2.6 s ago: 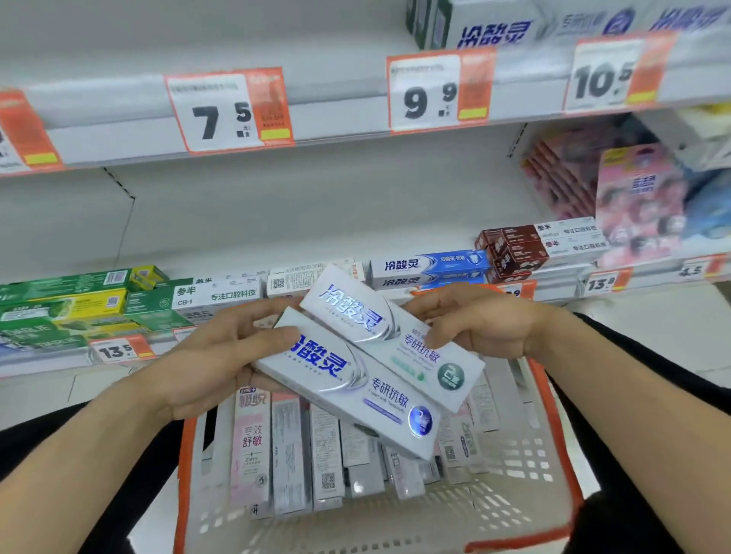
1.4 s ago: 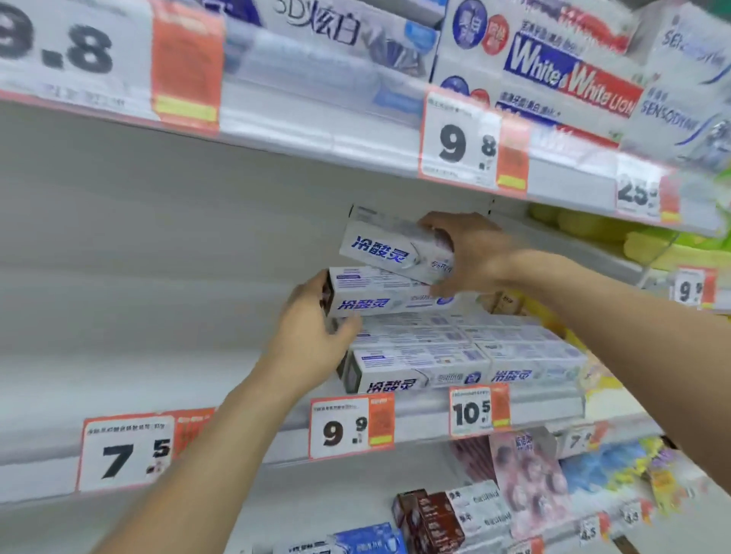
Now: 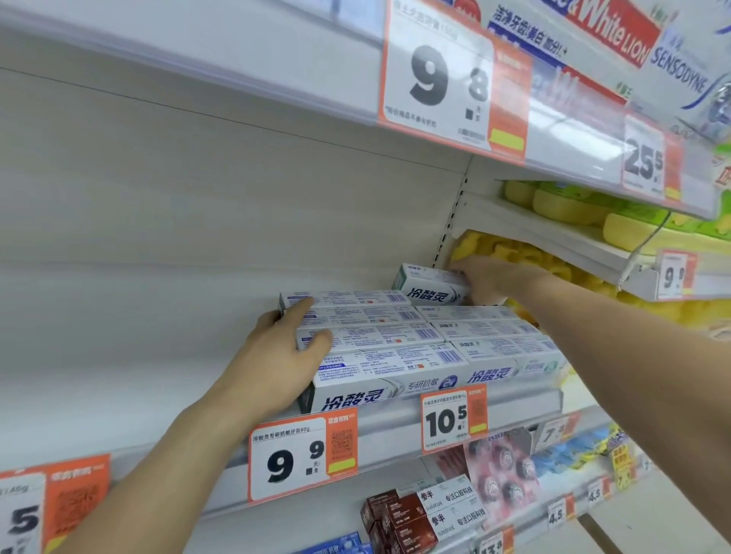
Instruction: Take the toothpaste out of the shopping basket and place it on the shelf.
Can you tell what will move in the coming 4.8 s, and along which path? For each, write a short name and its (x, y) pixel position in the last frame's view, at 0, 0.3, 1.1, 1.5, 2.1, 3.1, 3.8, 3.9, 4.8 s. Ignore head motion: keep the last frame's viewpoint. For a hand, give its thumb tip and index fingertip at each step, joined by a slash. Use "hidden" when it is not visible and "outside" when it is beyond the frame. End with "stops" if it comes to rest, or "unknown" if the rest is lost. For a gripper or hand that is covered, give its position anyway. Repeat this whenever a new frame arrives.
white toothpaste box with green badge: (440, 286) (441, 296) (462, 300) (462, 300) (462, 300) (462, 300) hidden hidden hidden
left hand: (327, 323)/(312, 287) (327, 323)/(312, 287) (328, 322)/(307, 288) (329, 321)/(309, 290) (343, 338)/(310, 297) outside outside outside outside
right hand: (471, 298)/(450, 281) (477, 296)/(446, 290) (407, 317)/(397, 297) (407, 319)/(399, 300) (386, 323)/(387, 295) outside outside outside outside

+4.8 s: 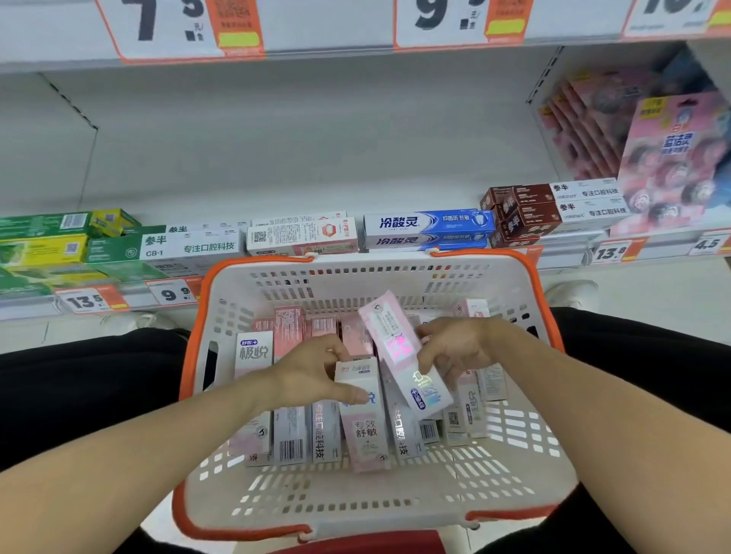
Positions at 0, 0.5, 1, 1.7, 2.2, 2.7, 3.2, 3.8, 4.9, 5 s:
pink and white Jiyue toothpaste box: (363, 414) (329, 357) (319, 340) (302, 341) (300, 356) (301, 363) outside outside hidden hidden
pink and white Jiyue toothpaste box: (404, 355) (374, 325) (360, 314) (369, 308) (356, 317) (353, 338) (23, 295) outside hidden hidden
left hand: (361, 402)/(344, 371) (312, 287)/(339, 301) (335, 288)/(314, 291) (293, 284)/(301, 294) (312, 287)/(306, 296) (338, 332)/(335, 301) (27, 278)/(4, 213) outside unknown
right hand: (421, 373)/(401, 357) (363, 344)/(353, 330) (340, 349)/(337, 312) (359, 302)/(352, 300) (353, 322)/(351, 306) (347, 333)/(335, 319) (39, 223)/outside unknown

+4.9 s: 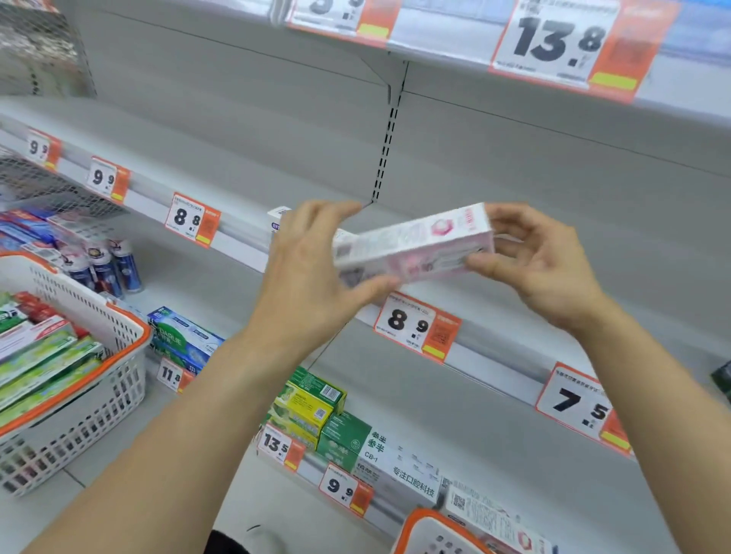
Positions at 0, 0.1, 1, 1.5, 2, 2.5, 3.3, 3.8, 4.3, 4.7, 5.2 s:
pink and white Jiyue toothpaste box: (413, 244) (431, 211) (338, 221) (328, 221) stops
pink and white Jiyue toothpaste box: (282, 217) (282, 217) (322, 236) (309, 236) stops
left hand: (397, 280)/(359, 206) (358, 265)/(326, 207) (363, 301)/(369, 243) (516, 404)/(507, 409) outside outside outside outside outside outside outside
right hand: (464, 264)/(474, 217) (471, 233)/(491, 204) (379, 247)/(371, 235) outside outside outside outside outside outside outside outside

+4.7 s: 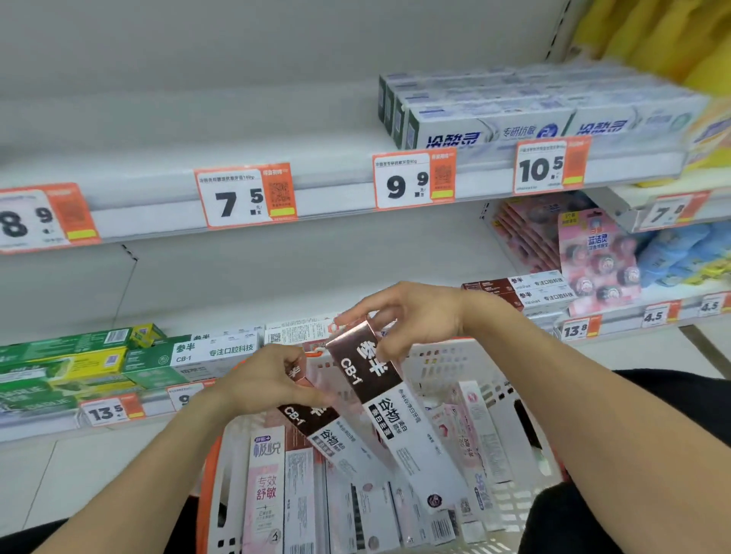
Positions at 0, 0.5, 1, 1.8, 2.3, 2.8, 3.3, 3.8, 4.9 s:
brown and white CB-1 toothpaste box: (333, 436) (310, 395) (239, 271) (114, 261) (30, 186) outside (1, 118) (16, 120) hidden
brown and white CB-1 toothpaste box: (396, 417) (362, 356) (209, 86) (12, 135) outside outside outside (41, 164) (73, 170)
left hand: (336, 402)/(312, 387) (314, 308)/(312, 290) (179, 192)/(202, 201) (47, 190)/(75, 193) outside outside (83, 196)/(14, 134) (84, 199)/(17, 139) (292, 481)/(271, 448)
right hand: (384, 352)/(340, 323) (343, 287)/(345, 263) (301, 163)/(294, 101) (80, 154)/(77, 113) (14, 120)/(29, 113) (61, 41)/outside (48, 129)/(40, 118) (46, 130)/(48, 122) (277, 490)/(311, 446)

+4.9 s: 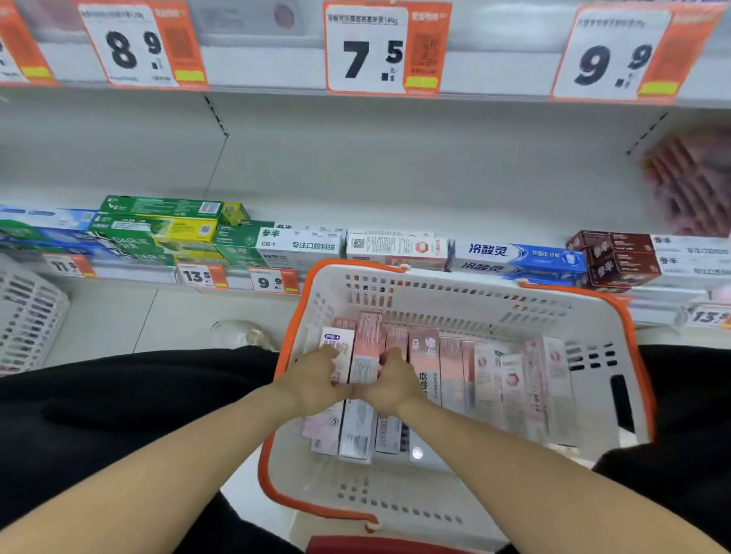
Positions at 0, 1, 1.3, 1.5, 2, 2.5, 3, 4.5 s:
rose and white SP-1 toothpaste box: (363, 386) (342, 364) (334, 369) (334, 369) (352, 340) (343, 360) (309, 306) outside
rose and white SP-1 toothpaste box: hidden (370, 391) (364, 394) (364, 395) (402, 353) (385, 364) (345, 289) outside
left hand: (355, 386)/(337, 350) (350, 334)/(346, 323) (347, 345)/(340, 332) (347, 345)/(340, 331) (337, 301)/(352, 299) (381, 340)/(378, 314) (342, 271)/(336, 241) outside
right hand: (339, 389)/(374, 359) (376, 355)/(393, 341) (371, 345)/(377, 332) (366, 353)/(386, 336) (399, 306)/(404, 285) (377, 279)/(393, 276) (369, 291)/(350, 199) outside

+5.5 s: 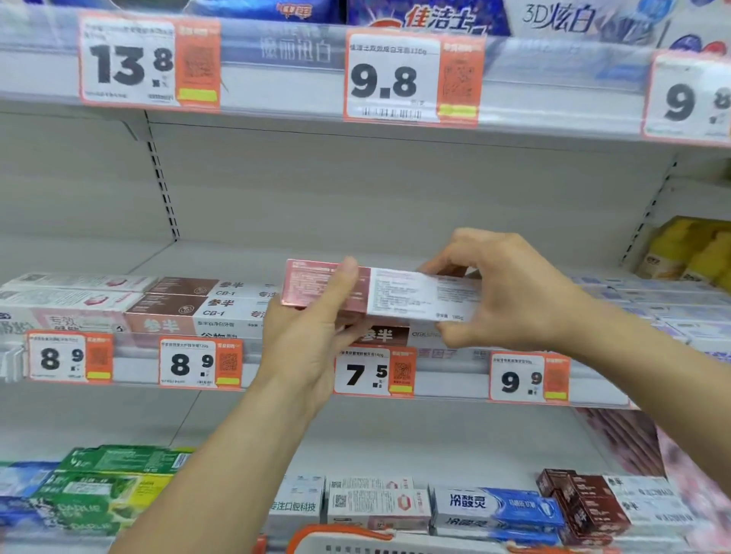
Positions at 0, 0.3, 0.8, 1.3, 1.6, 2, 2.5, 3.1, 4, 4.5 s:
pink and white Jiyue toothpaste box: (82, 282) (82, 282) (82, 282) (82, 282) (82, 282) (82, 282) (82, 282) (82, 282) (97, 281) (127, 278)
pink and white Jiyue toothpaste box: (59, 310) (59, 310) (59, 310) (59, 310) (59, 310) (59, 310) (59, 310) (59, 310) (76, 307) (100, 304)
brown and white CB-1 toothpaste box: (228, 290) (228, 290) (228, 290) (228, 290) (228, 290) (228, 290) (250, 289) (259, 289) (241, 291) (241, 291)
brown and white CB-1 toothpaste box: (219, 318) (219, 318) (219, 318) (219, 318) (219, 318) (219, 318) (234, 316) (248, 316) (248, 322) (248, 322)
rose and white SP-1 toothpaste box: (383, 292) (402, 291) (413, 262) (424, 298) (424, 298) (430, 299) (427, 298) (429, 299) hidden hidden
rose and white SP-1 toothpaste box: (428, 338) (428, 338) (428, 338) (437, 329) (443, 327) (442, 328) (385, 326) (417, 331) hidden hidden
left hand: (364, 266)/(357, 275) (357, 270)/(328, 246) (378, 321)/(335, 255) (377, 322)/(340, 273) (371, 323)/(354, 284) (371, 332)/(337, 278) (314, 322)/(295, 282) (345, 324)/(332, 281) (85, 328)/(66, 300) (121, 328)/(97, 297)
right hand: (438, 332)/(416, 285) (448, 307)/(423, 292) (442, 282)/(442, 234) (453, 304)/(441, 295) (456, 315)/(442, 301) (426, 304)/(426, 295) (354, 336)/(349, 301) (364, 332)/(366, 288) (104, 287)/(105, 263) (107, 304)/(108, 289)

